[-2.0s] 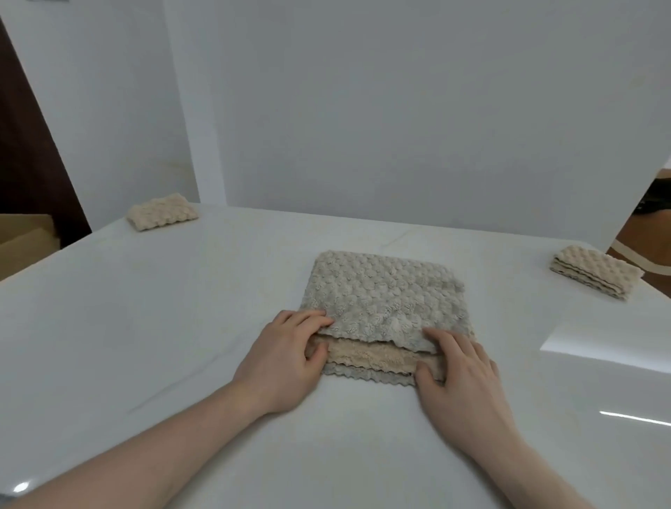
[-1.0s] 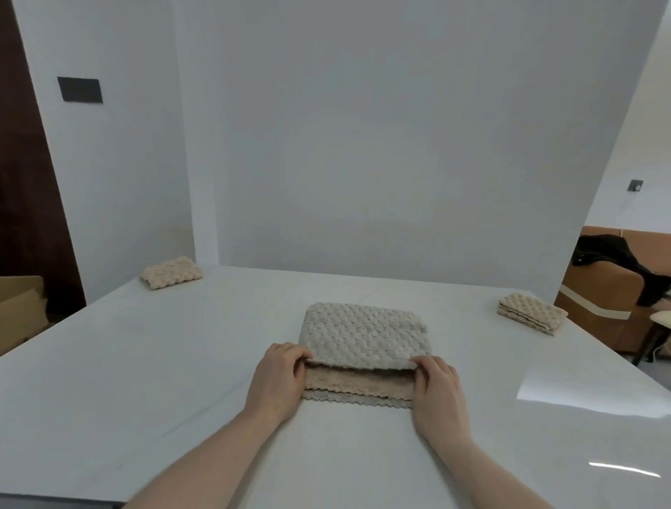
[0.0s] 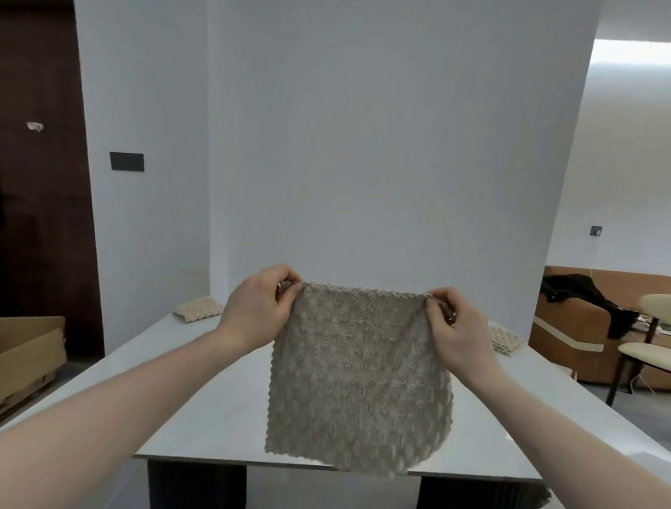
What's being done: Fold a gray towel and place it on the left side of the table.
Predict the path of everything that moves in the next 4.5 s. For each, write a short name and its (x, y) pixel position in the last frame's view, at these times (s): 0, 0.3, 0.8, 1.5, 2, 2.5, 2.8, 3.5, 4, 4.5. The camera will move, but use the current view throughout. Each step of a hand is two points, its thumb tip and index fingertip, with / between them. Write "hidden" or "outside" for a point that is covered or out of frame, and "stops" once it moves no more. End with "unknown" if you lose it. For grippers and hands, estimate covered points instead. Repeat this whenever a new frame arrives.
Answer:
gray textured towel: (360, 378) (361, 418) (361, 417) (360, 410) (359, 425) (360, 429) (366, 429) (355, 426) stops
left hand: (298, 284)/(299, 289) (305, 319)/(294, 328) (313, 339)/(303, 349) (307, 340)/(308, 349) (303, 402)/(303, 405) (296, 438)/(292, 443) (322, 419)/(326, 410) (376, 439)/(369, 406) (318, 423)/(306, 393) (303, 416)/(294, 392)
right hand: (429, 300)/(424, 304) (421, 335)/(418, 339) (411, 355)/(408, 356) (416, 360)/(408, 359) (425, 421)/(413, 419) (424, 465)/(418, 468) (415, 431)/(409, 421) (392, 426)/(399, 401) (391, 426)/(400, 401) (408, 421)/(413, 412)

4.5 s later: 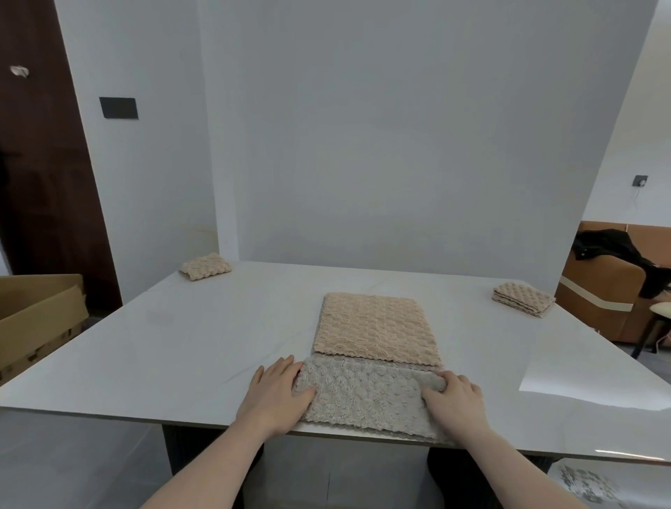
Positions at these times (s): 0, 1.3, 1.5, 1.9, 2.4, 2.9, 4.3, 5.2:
gray textured towel: (367, 397) (334, 391) (333, 390) (332, 391) (333, 393) (338, 394) (313, 371) (168, 300)
left hand: (312, 381)/(302, 355) (305, 371)/(310, 375) (312, 372)/(312, 381) (307, 388)/(298, 390) (315, 378)/(297, 368) (308, 373)/(297, 363) (272, 331)/(268, 328) (113, 271)/(115, 272)
right hand: (428, 389)/(433, 378) (325, 363)/(331, 343) (344, 356)/(336, 343) (351, 385)/(351, 366) (352, 385)/(352, 371) (357, 379)/(370, 349) (345, 311)/(348, 317) (168, 243)/(174, 238)

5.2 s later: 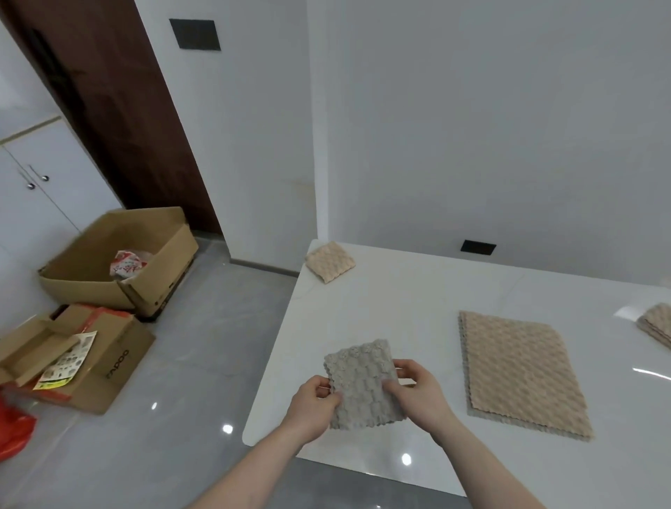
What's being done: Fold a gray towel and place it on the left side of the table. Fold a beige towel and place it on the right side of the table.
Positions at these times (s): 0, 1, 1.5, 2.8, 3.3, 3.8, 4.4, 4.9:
gray textured towel: (363, 385) (312, 324) stops
left hand: (338, 394)/(336, 391) (294, 332)/(296, 322) (289, 322)/(290, 316) (477, 411)/(476, 399) (517, 426)/(513, 410) (507, 426)/(504, 402) (490, 427)/(497, 421) (483, 415)/(490, 393)
right hand: (387, 381)/(385, 365) (320, 306)/(325, 301) (341, 323)/(343, 310) (545, 427)/(538, 402) (597, 448)/(582, 424) (551, 431)/(552, 415) (564, 431)/(559, 421) (584, 430)/(575, 416)

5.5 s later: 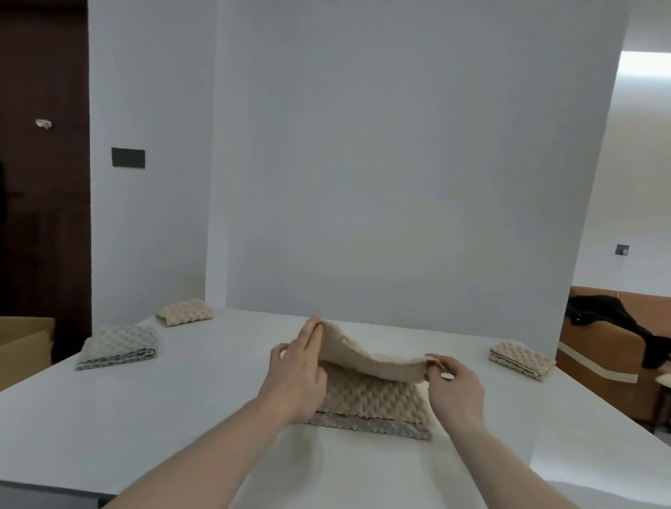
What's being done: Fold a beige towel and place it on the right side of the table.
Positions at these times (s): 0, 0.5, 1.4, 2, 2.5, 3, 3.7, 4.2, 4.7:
beige textured towel: (369, 362) (361, 381) (350, 438) (346, 451) (345, 463) (350, 465) (350, 463) (365, 461) (368, 458)
left hand: (317, 360)/(315, 318) (296, 281)/(304, 272) (282, 359)/(296, 350) (275, 383)/(292, 391) (260, 475)/(275, 479) (285, 469)/(258, 486) (383, 477)/(379, 438) (318, 442)/(310, 415) (290, 442)/(294, 423)
right hand: (435, 363)/(424, 356) (470, 318)/(460, 331) (428, 381)/(410, 376) (437, 424)/(420, 426) outside (413, 454)/(418, 461) (411, 454)/(423, 456) (432, 444)/(442, 443) (432, 433)/(451, 415)

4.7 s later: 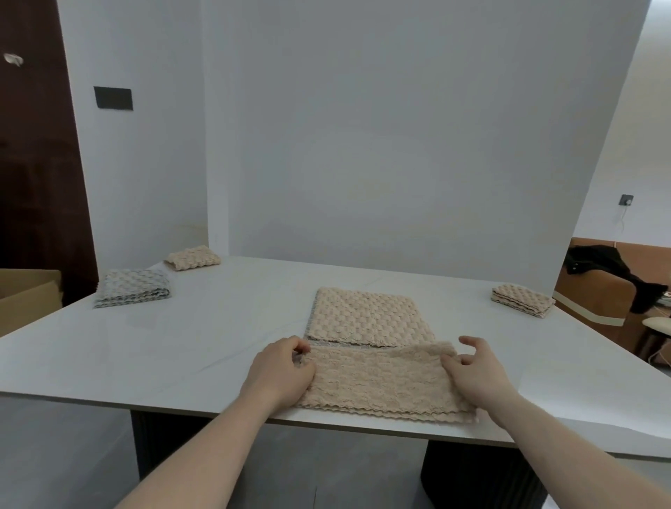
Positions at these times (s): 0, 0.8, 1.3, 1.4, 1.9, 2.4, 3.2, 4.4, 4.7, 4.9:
beige textured towel: (380, 381) (341, 380) (339, 372) (336, 374) (333, 375) (336, 378) (343, 388) (553, 304) (568, 313) (583, 324)
left hand: (309, 363)/(312, 349) (308, 349)/(313, 360) (310, 351)/(304, 366) (309, 354)/(299, 370) (318, 353)/(326, 341) (310, 358)/(321, 341) (310, 353)/(303, 362) (545, 278)/(556, 273) (576, 289)/(573, 279) (594, 300)/(583, 296)
right hand: (443, 355)/(460, 340) (333, 336)/(345, 316) (355, 362)/(353, 343) (348, 371)/(351, 347) (346, 372)/(355, 345) (354, 369)/(364, 344) (364, 354)/(378, 342) (587, 267)/(575, 266) (597, 281)/(583, 278) (611, 291)/(595, 288)

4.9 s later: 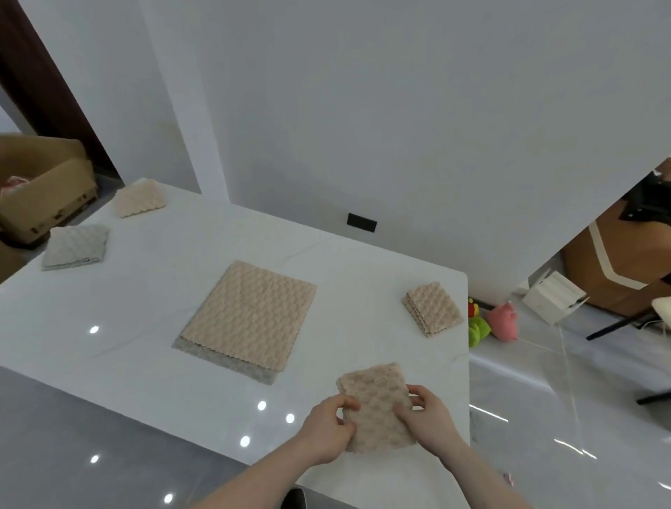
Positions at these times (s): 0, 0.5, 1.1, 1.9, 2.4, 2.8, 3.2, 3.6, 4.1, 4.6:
beige textured towel: (376, 407) (422, 392) (439, 383) (433, 379) stops
left hand: (351, 422)/(359, 407) (409, 398)/(411, 381) (428, 385)/(429, 364) (333, 403)/(345, 381) (247, 428)/(260, 396) (188, 424)/(205, 393) (113, 385)/(135, 366) (124, 367)/(147, 351) (184, 340)/(198, 329) (192, 337)/(198, 337)
right hand: (396, 406)/(397, 391) (439, 398)/(444, 392) (453, 401)/(455, 405) (387, 395)/(388, 385) (321, 413)/(321, 395) (278, 410)/(278, 390) (216, 387)/(223, 371) (216, 381)/(224, 366) (244, 367)/(247, 353) (251, 364)/(248, 355)

